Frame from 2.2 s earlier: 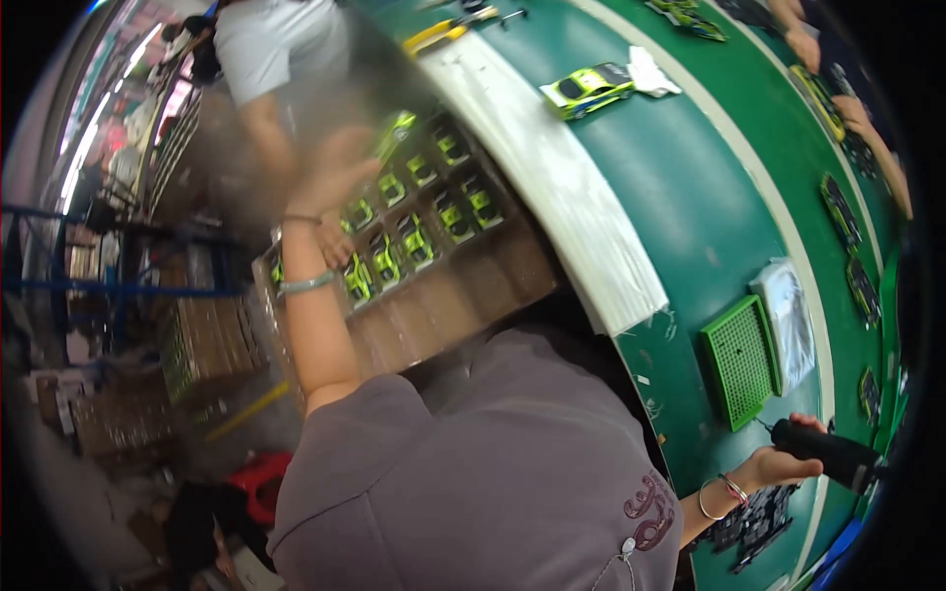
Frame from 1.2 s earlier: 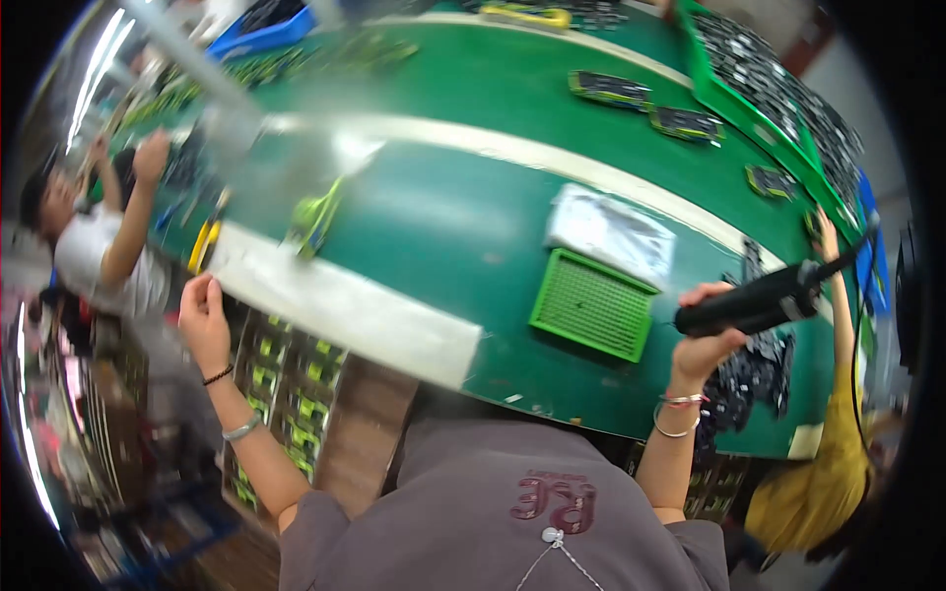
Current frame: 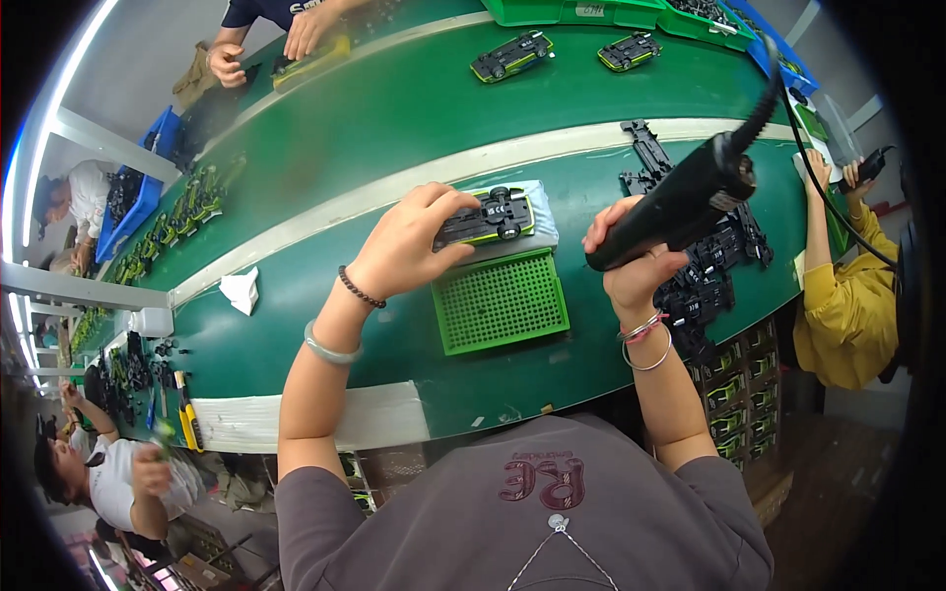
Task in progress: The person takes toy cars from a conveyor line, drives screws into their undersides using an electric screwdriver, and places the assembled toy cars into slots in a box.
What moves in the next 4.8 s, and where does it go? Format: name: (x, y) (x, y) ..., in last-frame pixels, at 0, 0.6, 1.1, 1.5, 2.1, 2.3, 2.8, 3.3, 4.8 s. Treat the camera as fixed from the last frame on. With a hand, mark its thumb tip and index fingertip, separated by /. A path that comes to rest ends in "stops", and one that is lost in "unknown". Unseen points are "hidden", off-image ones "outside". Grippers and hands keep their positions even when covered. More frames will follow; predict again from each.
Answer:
black electric screwdriver: (673, 204) (615, 185) (590, 183) (672, 146) (605, 104) (577, 98) (596, 104) (603, 188) (407, 118)
right hand: (693, 270)/(608, 216) (642, 263)/(527, 212) (597, 260)/(514, 214) (716, 231)/(564, 157) (635, 168)/(538, 140) (600, 144)/(521, 146) (642, 172)/(532, 146) (628, 265)/(525, 215) (419, 167)/(384, 177)

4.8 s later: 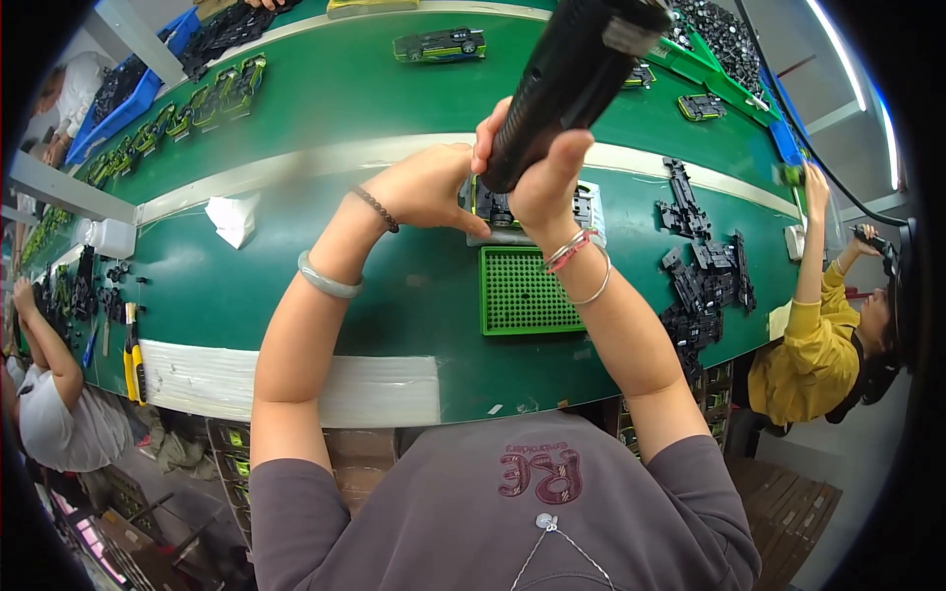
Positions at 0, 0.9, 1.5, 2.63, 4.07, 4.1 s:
black electric screwdriver: (565, 86) (729, 141) (698, 244) (689, 206) (688, 244) (686, 243)
lime-green and black toy car: (525, 205) (515, 178) (423, 98) (217, 488) hidden hidden
lime-green and black toy car: (439, 46) (439, 46) (439, 46) (439, 46) (439, 46) (496, 46)
left hand: (480, 232)/(489, 178) (472, 192)/(483, 138) (461, 93)/(456, 61) (226, 501)/(205, 493) (468, 85)/(468, 68) (487, 79)/(488, 63)
right hand: (588, 136)/(487, 131) (746, 221)/(622, 125) (706, 289)/(645, 239) (707, 231)/(653, 193) (691, 290)/(638, 242) (691, 290)/(636, 241)

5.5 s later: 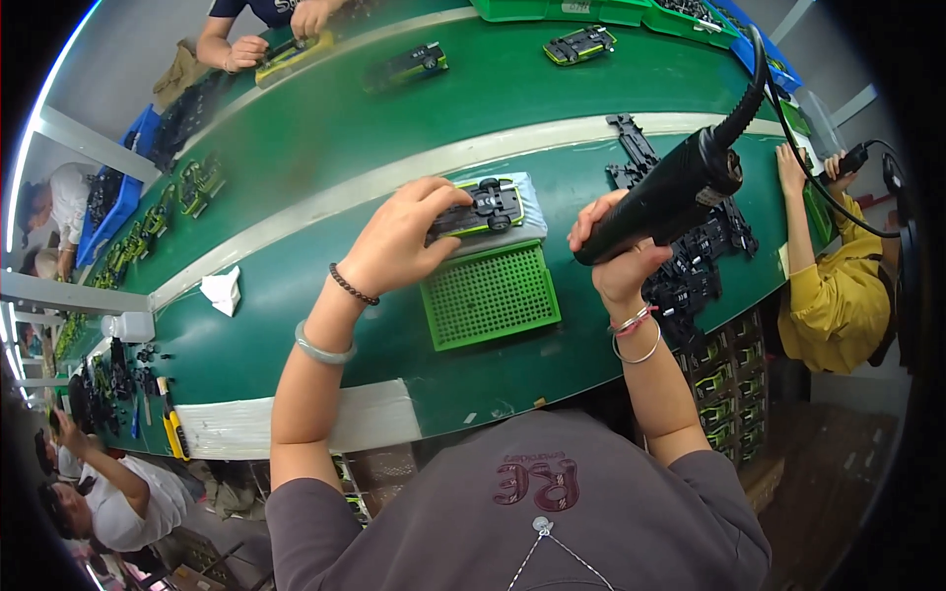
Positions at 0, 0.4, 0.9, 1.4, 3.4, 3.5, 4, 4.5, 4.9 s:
black electric screwdriver: (659, 199) (664, 223) (623, 216) (606, 205) (626, 209) (623, 208) (604, 212) (540, 104) (407, 99)
left hand: (452, 242)/(465, 202) (451, 243)/(465, 202) (451, 243)/(465, 203) (452, 244)/(467, 204) (451, 244)/(467, 205) (452, 245)/(468, 204) (451, 244)/(467, 203) (410, 251)/(405, 194) (414, 254)/(411, 198)
right hand: (680, 263)/(595, 212) (702, 318)/(563, 232) (659, 300)/(537, 236) (620, 291)/(521, 233) (679, 289)/(543, 229) (672, 287)/(540, 232) (623, 292)/(515, 241) (635, 201)/(431, 150) (441, 150)/(376, 162)

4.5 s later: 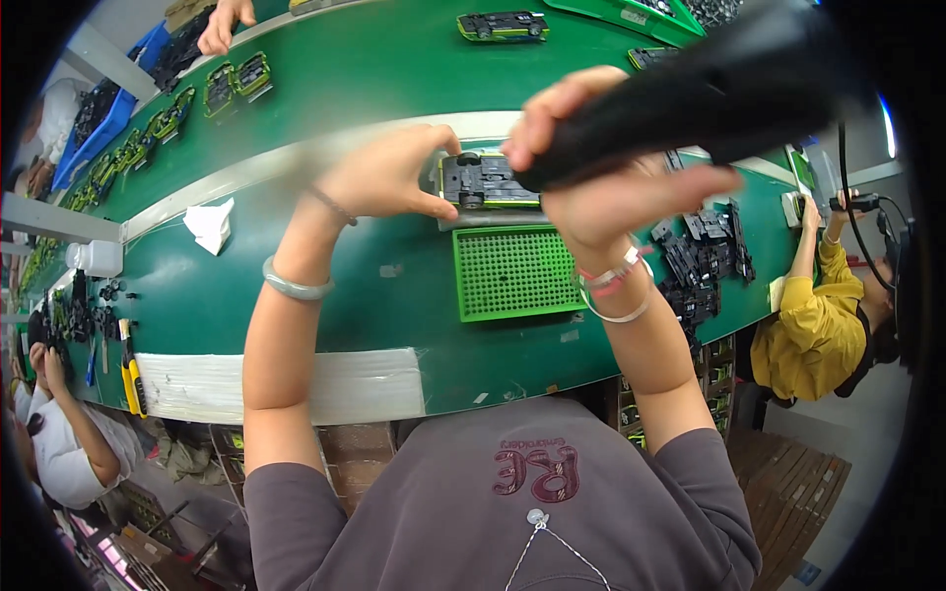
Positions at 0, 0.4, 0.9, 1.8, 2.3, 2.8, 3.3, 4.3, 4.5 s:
black electric screwdriver: (680, 103) (530, 50) (493, 54) (688, 212) (680, 214) (669, 191) (683, 172) (640, 219) (698, 201)
lime-green and black toy car: (495, 182) (501, 183) (504, 183) (376, 90) (555, 88) (152, 257) (307, 583) outside hidden
left hand: (446, 210)/(452, 151) (453, 214)/(461, 155) (451, 214)/(449, 161) (391, 104)/(391, 78) (571, 95)/(574, 74) (176, 264)/(165, 223) (325, 568)/(315, 575) (245, 556)/(237, 562) (145, 427)/(131, 423)
right hand: (739, 206)/(543, 106) (575, 108)/(453, 105) (524, 77)/(436, 119) (705, 264)/(632, 212) (695, 261)/(619, 217) (693, 236)/(626, 198) (713, 203)/(637, 164) (612, 200)/(541, 183) (703, 234)/(629, 187)

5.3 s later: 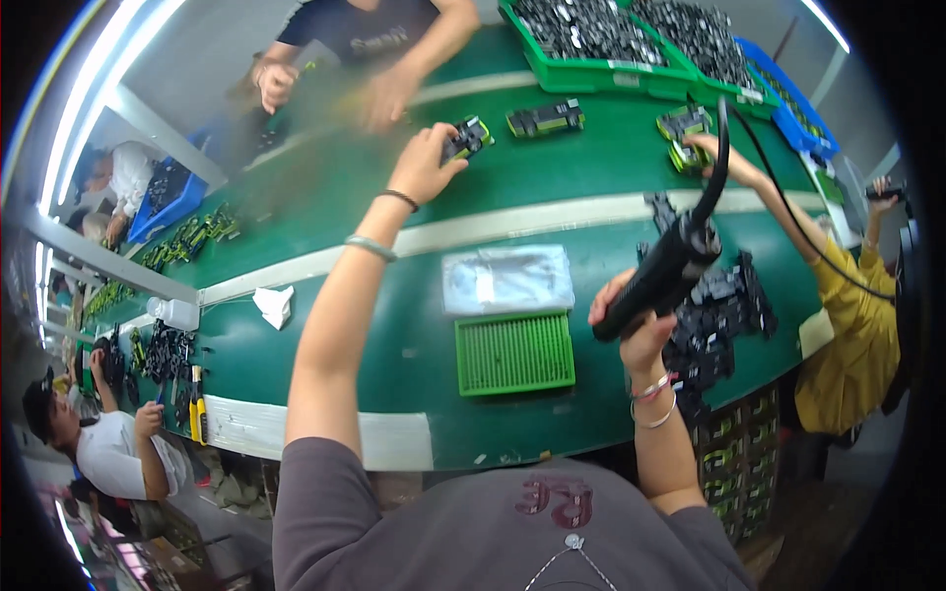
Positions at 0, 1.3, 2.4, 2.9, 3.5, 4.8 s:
black electric screwdriver: (658, 278) (638, 301) (637, 194) (594, 182) (651, 248) (581, 206)
lime-green and black toy car: (460, 142) (516, 278) (512, 277) (513, 278) (510, 277) (497, 275)
left hand: (459, 168)/(452, 139) (500, 303)/(515, 264) (486, 303)/(506, 269) (482, 303)/(508, 269) (484, 302)/(508, 267) (451, 302)/(454, 254)
right hand: (675, 329)/(609, 291) (656, 379)/(563, 308) (658, 261)/(571, 210) (605, 214)/(544, 226) (683, 334)/(567, 252) (630, 284)/(499, 224)

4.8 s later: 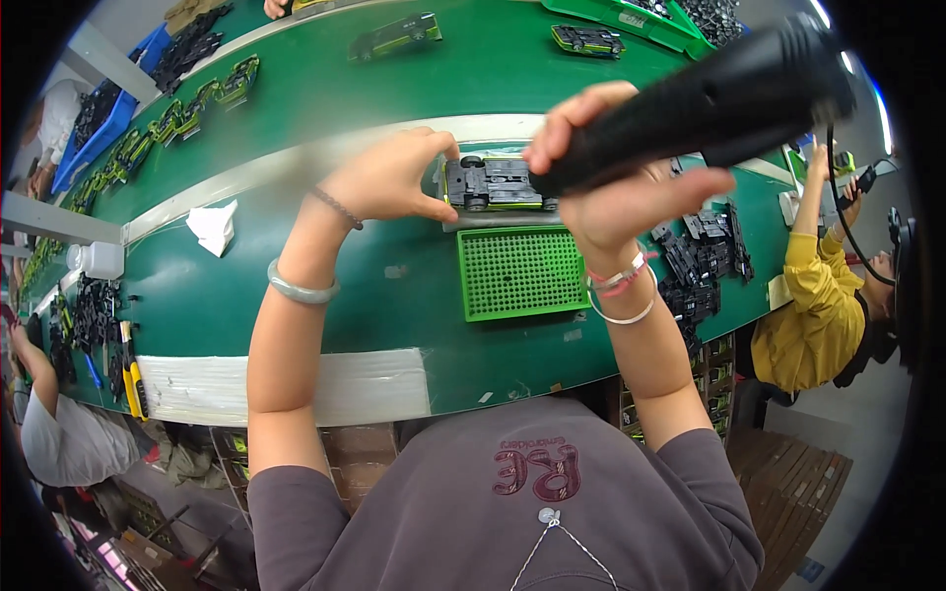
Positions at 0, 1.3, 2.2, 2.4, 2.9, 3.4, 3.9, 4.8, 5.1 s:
black electric screwdriver: (687, 112) (517, 49) (699, 212) (695, 217) (687, 216) (670, 186) (619, 165) (657, 240) (657, 240)
lime-green and black toy car: (500, 183) (495, 185) (458, 81) (535, 79) (304, 114) (267, 550) (278, 515) (462, 289) (456, 278)
left hand: (446, 211)/(451, 155) (454, 215)/(454, 158) (486, 66)/(478, 44) (557, 77)/(555, 58) (285, 138)/(294, 107) (275, 556)/(252, 555) (283, 547)/(279, 499) (446, 280)/(454, 260) (426, 268)/(438, 238)
right hand: (734, 201)/(563, 112) (585, 104)/(461, 102) (703, 262)/(636, 214) (697, 269)/(630, 219) (684, 260)/(630, 212) (701, 218)/(632, 174) (620, 181)/(618, 170) (470, 270)/(450, 246) (470, 263)/(467, 208)

